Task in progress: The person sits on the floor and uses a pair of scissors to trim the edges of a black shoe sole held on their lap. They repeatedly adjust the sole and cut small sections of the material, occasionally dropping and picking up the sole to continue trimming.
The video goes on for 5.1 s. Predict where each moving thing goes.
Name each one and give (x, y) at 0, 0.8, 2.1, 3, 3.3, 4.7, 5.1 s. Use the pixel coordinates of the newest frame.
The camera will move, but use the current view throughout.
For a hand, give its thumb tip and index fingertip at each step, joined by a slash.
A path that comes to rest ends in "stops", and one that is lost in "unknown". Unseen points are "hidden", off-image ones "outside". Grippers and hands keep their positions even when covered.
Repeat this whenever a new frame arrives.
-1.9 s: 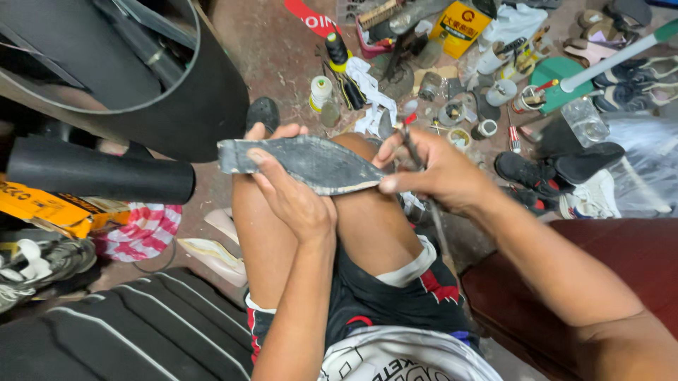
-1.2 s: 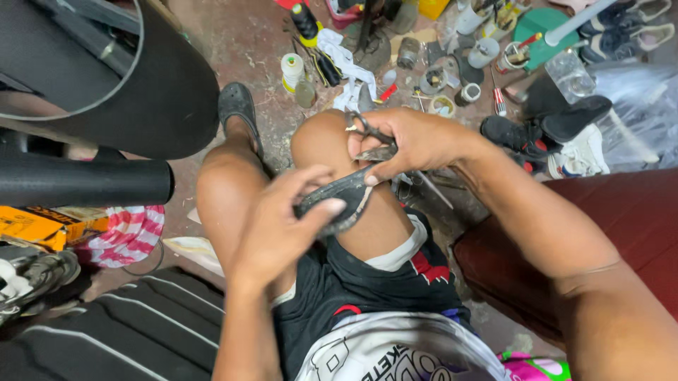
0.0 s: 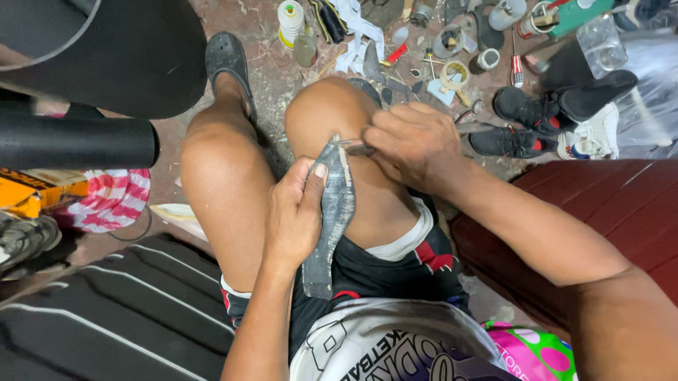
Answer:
black pointed shoe sole: (329, 215) (329, 214) (329, 205) (326, 189) (324, 185) (328, 211) (346, 192)
large metal scissors: (392, 148) (404, 160) (401, 157) (398, 149) (397, 150) (409, 123) (420, 92)
left hand: (320, 166)/(323, 178) (317, 166)/(321, 176) (312, 160)/(316, 169) (306, 149)/(309, 155) (307, 148)/(308, 154) (316, 171)/(317, 176) (326, 173)/(314, 155)
right hand: (366, 152)/(380, 145) (373, 160)/(384, 150) (369, 164)/(380, 152) (370, 155)/(382, 144) (370, 162)/(382, 149) (367, 136)/(385, 125) (391, 121)/(403, 119)

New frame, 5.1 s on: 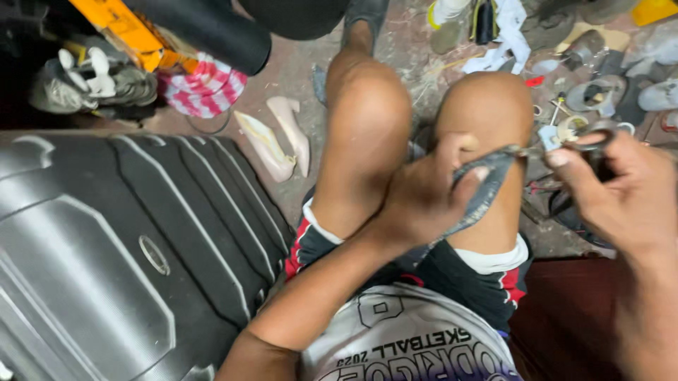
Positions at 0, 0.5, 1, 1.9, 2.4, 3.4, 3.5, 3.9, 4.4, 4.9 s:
black pointed shoe sole: (472, 201) (478, 204) (458, 222) (462, 226) (460, 226) (463, 223) (464, 223) (475, 218) (487, 170) (490, 161)
large metal scissors: (614, 150) (581, 178) (612, 174) (558, 204) (554, 214) (565, 205) (559, 214) (571, 214) (592, 176) (593, 183)
left hand: (477, 174)/(470, 151) (541, 194)/(527, 156) (482, 64)/(470, 91) (478, 197)/(458, 171) (474, 193)/(457, 169) (476, 192)/(458, 167) (476, 191)/(461, 165) (480, 178)/(469, 170) (502, 113)/(492, 115) (499, 97)/(489, 104)
right hand: (562, 162)/(569, 166) (567, 166)/(565, 172) (574, 163)/(583, 160) (520, 192)/(543, 191) (513, 199)/(535, 197) (519, 194)/(543, 193) (517, 199)/(538, 195) (525, 193)/(547, 192) (541, 157)/(566, 159) (540, 165)/(565, 165)

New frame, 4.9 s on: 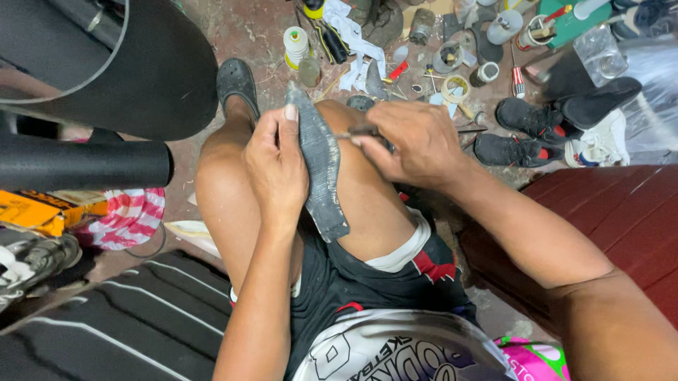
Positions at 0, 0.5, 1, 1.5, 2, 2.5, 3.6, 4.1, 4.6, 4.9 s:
large metal scissors: (405, 131) (398, 131) (399, 149) (397, 135) (398, 155) (396, 144) (399, 142) (396, 156) (397, 139) (400, 144)
right hand: (359, 141)/(376, 130) (359, 141)/(371, 130) (353, 147)/(370, 137) (356, 156)/(372, 146) (360, 153)/(372, 148) (358, 162)/(368, 153) (361, 157)/(371, 147) stops

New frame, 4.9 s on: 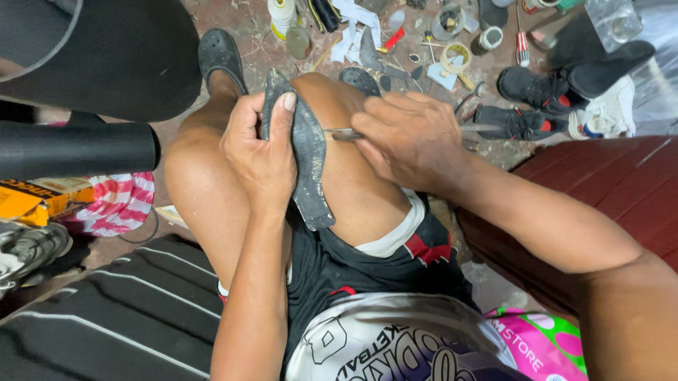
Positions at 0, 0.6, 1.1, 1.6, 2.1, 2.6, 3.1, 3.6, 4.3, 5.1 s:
black pointed shoe sole: (307, 149) (309, 148) (309, 145) (313, 147) (315, 155) (313, 151) (309, 147) (309, 135) (310, 129) (309, 127)
large metal scissors: (397, 131) (399, 135) (393, 127) (399, 142) (393, 120) (395, 132) (390, 157) (393, 136) (390, 141) (397, 148)
left hand: (287, 94)/(280, 100) (290, 97)/(282, 100) (290, 96)/(283, 99) (294, 97)/(286, 100) (299, 103)/(291, 105) (297, 101)/(287, 105) (286, 92)/(281, 98) (281, 82)/(280, 92) (283, 77)/(279, 85) (283, 73)/(280, 85)
right hand: (359, 148)/(367, 135) (361, 148)/(366, 135) (356, 147)/(365, 135) (356, 149)/(364, 136) (355, 138)/(362, 122) (353, 143)/(361, 130) (352, 167)/(359, 155) (357, 153)/(361, 138) (352, 153)/(362, 145) (355, 155)/(360, 144)

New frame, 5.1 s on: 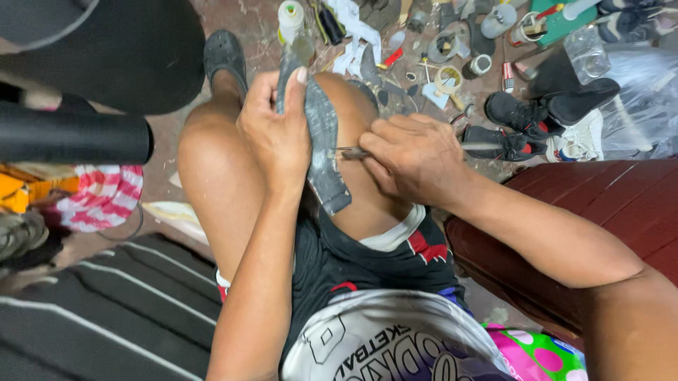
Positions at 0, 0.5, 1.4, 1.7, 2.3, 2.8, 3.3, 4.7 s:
black pointed shoe sole: (320, 127) (320, 128) (316, 108) (314, 105) (318, 109) (317, 107) (317, 113) (306, 78)
large metal scissors: (407, 150) (407, 136) (398, 148) (398, 140) (400, 138) (402, 154) (395, 137) (397, 119)
left hand: (299, 73)/(294, 85) (296, 76)/(290, 84) (293, 43)/(286, 57) (291, 48)/(286, 60) (296, 51)/(290, 65) (295, 50)/(288, 58) (295, 55)/(289, 65) (291, 64)/(282, 64)
right hand: (366, 155)/(372, 145) (362, 145)/(375, 138) (358, 144)/(365, 133) (357, 150)/(365, 141) (361, 151)/(373, 141) (359, 159)/(367, 146) (361, 150)/(363, 139) (353, 136)/(365, 121)

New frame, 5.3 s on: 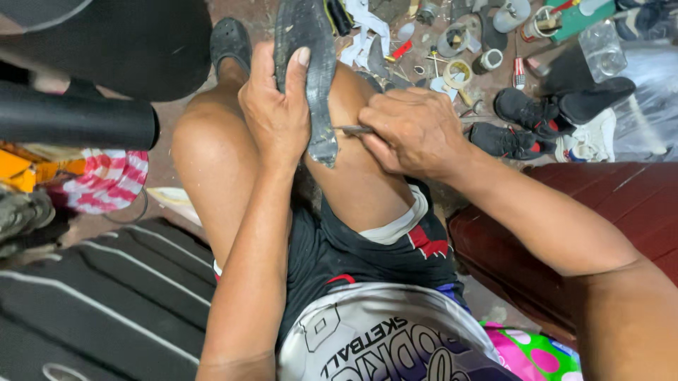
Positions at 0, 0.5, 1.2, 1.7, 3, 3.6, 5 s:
black pointed shoe sole: (316, 72) (315, 72) (319, 68) (318, 70) (321, 56) (319, 66) (325, 66)
large metal scissors: (403, 127) (403, 133) (409, 135) (406, 145) (408, 115) (411, 140) (409, 134)
left hand: (301, 49)/(290, 47) (300, 46)/(290, 48) (304, 47)/(293, 45) (305, 46)/(291, 43) (305, 32)/(294, 35) (303, 33)/(284, 15) (315, 33)/(297, 27)
right hand: (362, 133)/(374, 122) (368, 146)/(374, 133) (371, 150)/(372, 137) (360, 148)/(374, 141) (362, 131)/(373, 118) (373, 147)/(375, 136) (369, 157)/(362, 140)

